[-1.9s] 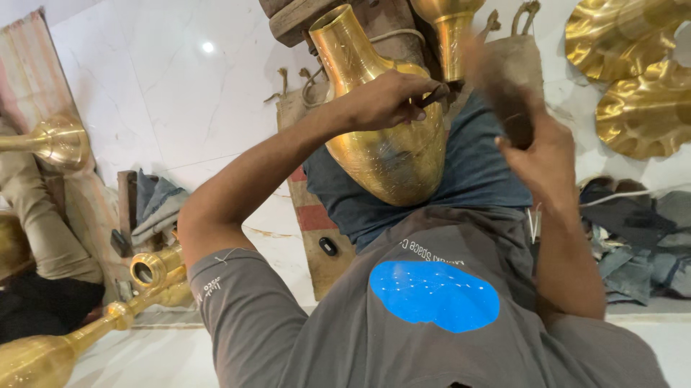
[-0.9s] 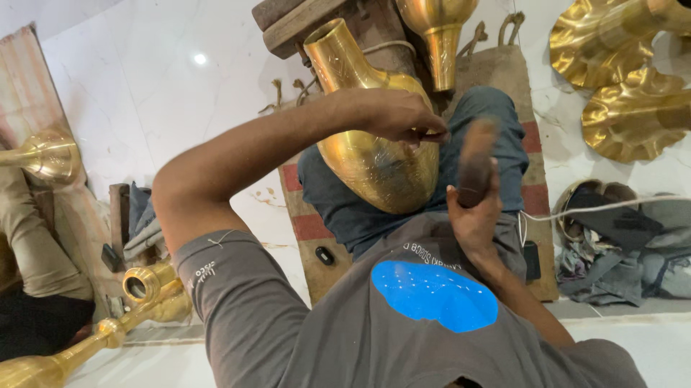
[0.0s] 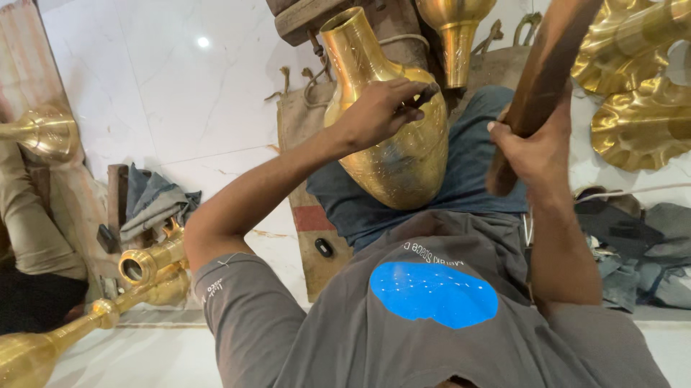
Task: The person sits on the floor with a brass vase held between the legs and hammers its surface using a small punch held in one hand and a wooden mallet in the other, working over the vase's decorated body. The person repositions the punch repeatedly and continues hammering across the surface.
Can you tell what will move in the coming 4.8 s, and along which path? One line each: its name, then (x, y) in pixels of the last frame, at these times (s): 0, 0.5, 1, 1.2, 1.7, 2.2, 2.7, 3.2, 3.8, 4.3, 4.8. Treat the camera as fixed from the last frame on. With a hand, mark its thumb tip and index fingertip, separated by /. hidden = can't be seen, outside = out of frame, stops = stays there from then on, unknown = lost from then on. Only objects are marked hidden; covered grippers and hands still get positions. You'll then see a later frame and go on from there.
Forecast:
small metal punch: (422, 97) (435, 112) (429, 106) (421, 98) (426, 109) (438, 110) (440, 140) (436, 87) (436, 113) (432, 112) (433, 126)
wooden mallet stick: (540, 86) (464, 138) (480, 108) (473, 78) (477, 114) (563, 102) (491, 158) (507, 125) (489, 117) (485, 114) (547, 138)
left hand: (422, 114)/(433, 91) (425, 127)/(448, 108) (422, 119)/(445, 99) (421, 114)/(434, 84) (422, 126)/(440, 102) (424, 126)/(450, 102) (426, 150)/(449, 145) (432, 112)/(452, 92) (424, 130)/(446, 112) (422, 128)/(439, 108) (422, 143)/(443, 126)
right hand: (485, 132)/(525, 66) (471, 170)/(495, 115) (478, 145)/(501, 107) (489, 128)/(503, 67) (487, 149)/(511, 119) (483, 136)/(505, 120) (469, 169)/(499, 148) (462, 165)/(493, 140) (494, 144)/(507, 138) (493, 148)/(511, 112) (482, 165)/(512, 142)

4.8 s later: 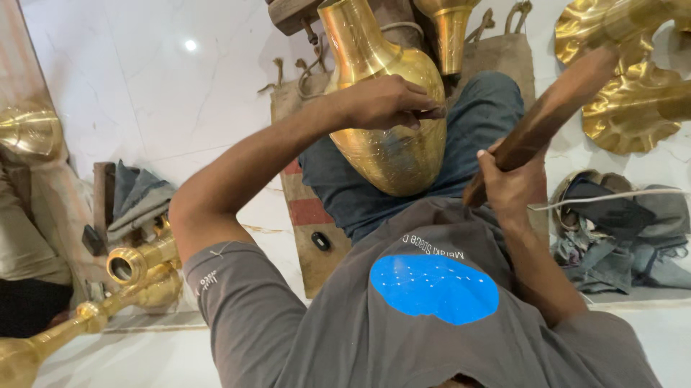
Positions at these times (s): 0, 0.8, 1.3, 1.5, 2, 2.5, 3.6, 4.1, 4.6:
small metal punch: (429, 113) (436, 121) (432, 106) (416, 91) (437, 110) (423, 94) (437, 119) (434, 137) (426, 104)
wooden mallet stick: (540, 124) (455, 134) (509, 108) (517, 71) (490, 105) (537, 78) (477, 118) (515, 164) (472, 105)
left hand: (418, 130)/(439, 113) (420, 134)/(447, 126) (418, 122)/(444, 101) (417, 114)/(427, 88) (423, 127)/(450, 107) (418, 111)/(435, 86) (428, 131)/(450, 118) (424, 141)/(444, 140) (418, 118)/(437, 90)
right hand: (477, 153)/(506, 130) (453, 167)/(485, 122) (471, 151)/(510, 110) (489, 126)/(509, 79) (475, 150)/(504, 111) (490, 129)/(514, 89) (484, 149)/(509, 130) (466, 154)/(484, 143) (482, 150)/(498, 97)

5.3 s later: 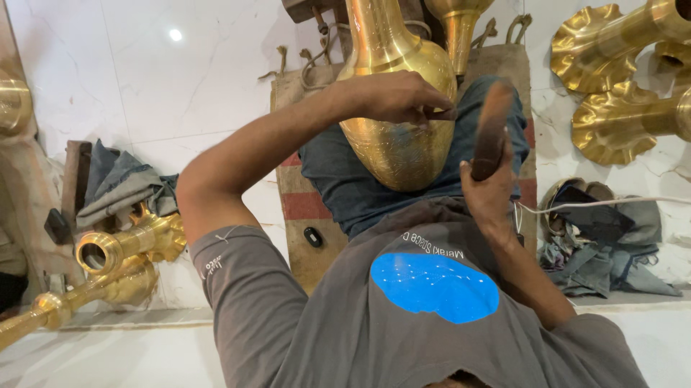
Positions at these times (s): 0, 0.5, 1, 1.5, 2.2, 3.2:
engraved brass vase: (395, 116) (395, 116) (395, 116) (395, 116) (395, 102) (406, 105)
small metal punch: (439, 114) (438, 116) (402, 89) (423, 89) (311, 91) (307, 109)
wooden mallet stick: (491, 133) (537, 130) (502, 100) (501, 73) (476, 121) (578, 289)
left hand: (423, 130)/(450, 115) (422, 128)/(448, 114) (410, 104)/(407, 85) (424, 105)/(434, 82) (308, 74)/(307, 74) (313, 104)/(305, 103)
right hand: (465, 162)/(501, 125) (481, 153)/(501, 140) (507, 120)/(490, 63) (495, 125)/(505, 71) (450, 142)/(469, 112) (608, 296)/(557, 257)

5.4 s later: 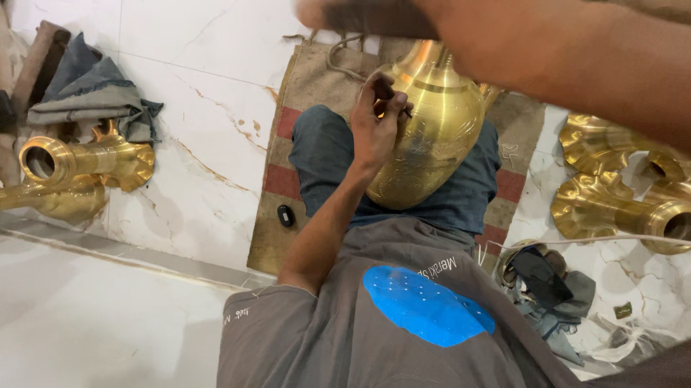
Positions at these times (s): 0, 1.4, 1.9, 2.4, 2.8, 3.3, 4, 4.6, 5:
small metal punch: (391, 102) (399, 111) (392, 79) (383, 117) (401, 98) (401, 105) (401, 98) (386, 128) (390, 118)
wooden mallet stick: (405, 17) (473, 46) (518, 51) (374, 40) (460, 46) (463, 46) (466, 46) (518, 62) (503, 81)
left hand: (403, 94)/(395, 82) (406, 105)/(402, 99) (406, 83)/(398, 71) (398, 112)/(384, 109) (412, 98)/(408, 84) (413, 104)/(408, 95) (410, 100)/(405, 76) (400, 116)/(393, 112) (402, 132)/(394, 125)
right hand: (465, 42)/outside (478, 55)/(412, 17) (557, 98)/(548, 26) (449, 69)/(404, 16) (499, 47)/(453, 13) unknown

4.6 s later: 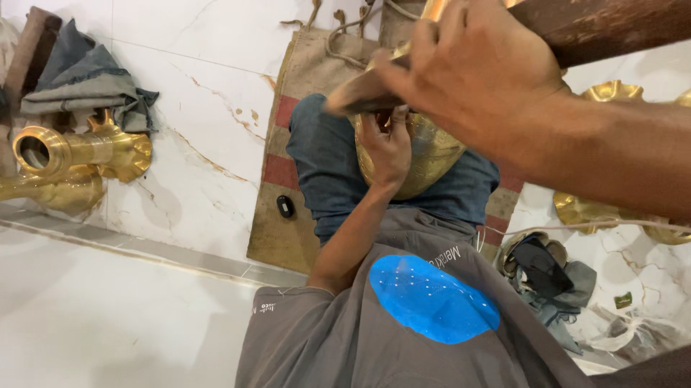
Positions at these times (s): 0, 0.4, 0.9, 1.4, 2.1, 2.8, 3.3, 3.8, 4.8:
small metal punch: (387, 116) (391, 106) (396, 93) (394, 103) (397, 107) (397, 102) (423, 83) (462, 120) (384, 72)
wooden mallet stick: (524, 45) (507, 66) (532, 81) (434, 45) (514, 57) (398, 30) (506, 56) (534, 165) (547, 78)
left hand: (401, 104)/(393, 101) (403, 121)/(394, 114) (400, 93)/(383, 71) (407, 97)/(396, 91) (406, 100)/(401, 97) (409, 100)/(399, 90) (431, 99)/(433, 78) (451, 123)/(484, 111) (408, 83)/(398, 66)
right hand: (446, 80)/(382, 35) (421, 105)/(373, 81) (558, 98)/(519, 42) (465, 49)/(425, 23) (472, 65)/(412, 28) (478, 54)/(426, 9) (554, 85)/(526, 13) (516, 169)/(557, 145) (557, 139)/(566, 71)

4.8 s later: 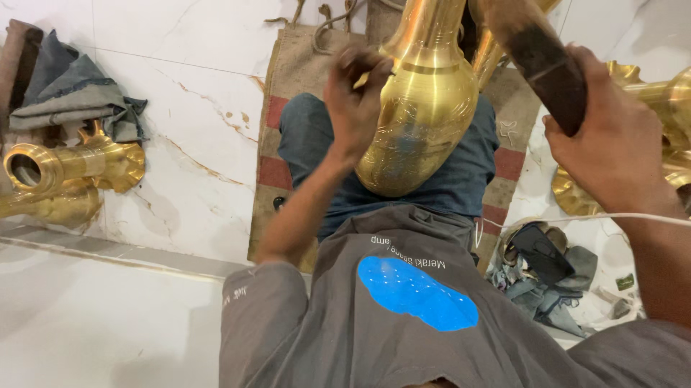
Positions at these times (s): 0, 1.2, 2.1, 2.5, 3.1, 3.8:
small metal punch: (373, 67) (397, 94) (387, 102) (382, 119) (386, 111) (391, 100)
wooden mallet stick: (540, 65) (469, 53) (449, 50) (473, 83) (466, 113) (557, 85)
left hand: (398, 77)/(386, 60) (411, 95)/(404, 87) (398, 98)/(383, 85) (399, 109)/(388, 102) (407, 118)/(396, 113) (402, 96)/(384, 78)
right hand: (553, 127)/(558, 57) (508, 55)/(433, 21) (492, 60)/(423, 15) (461, 90)/(395, 60) (432, 119)/(392, 104) (550, 92)/(505, 43)

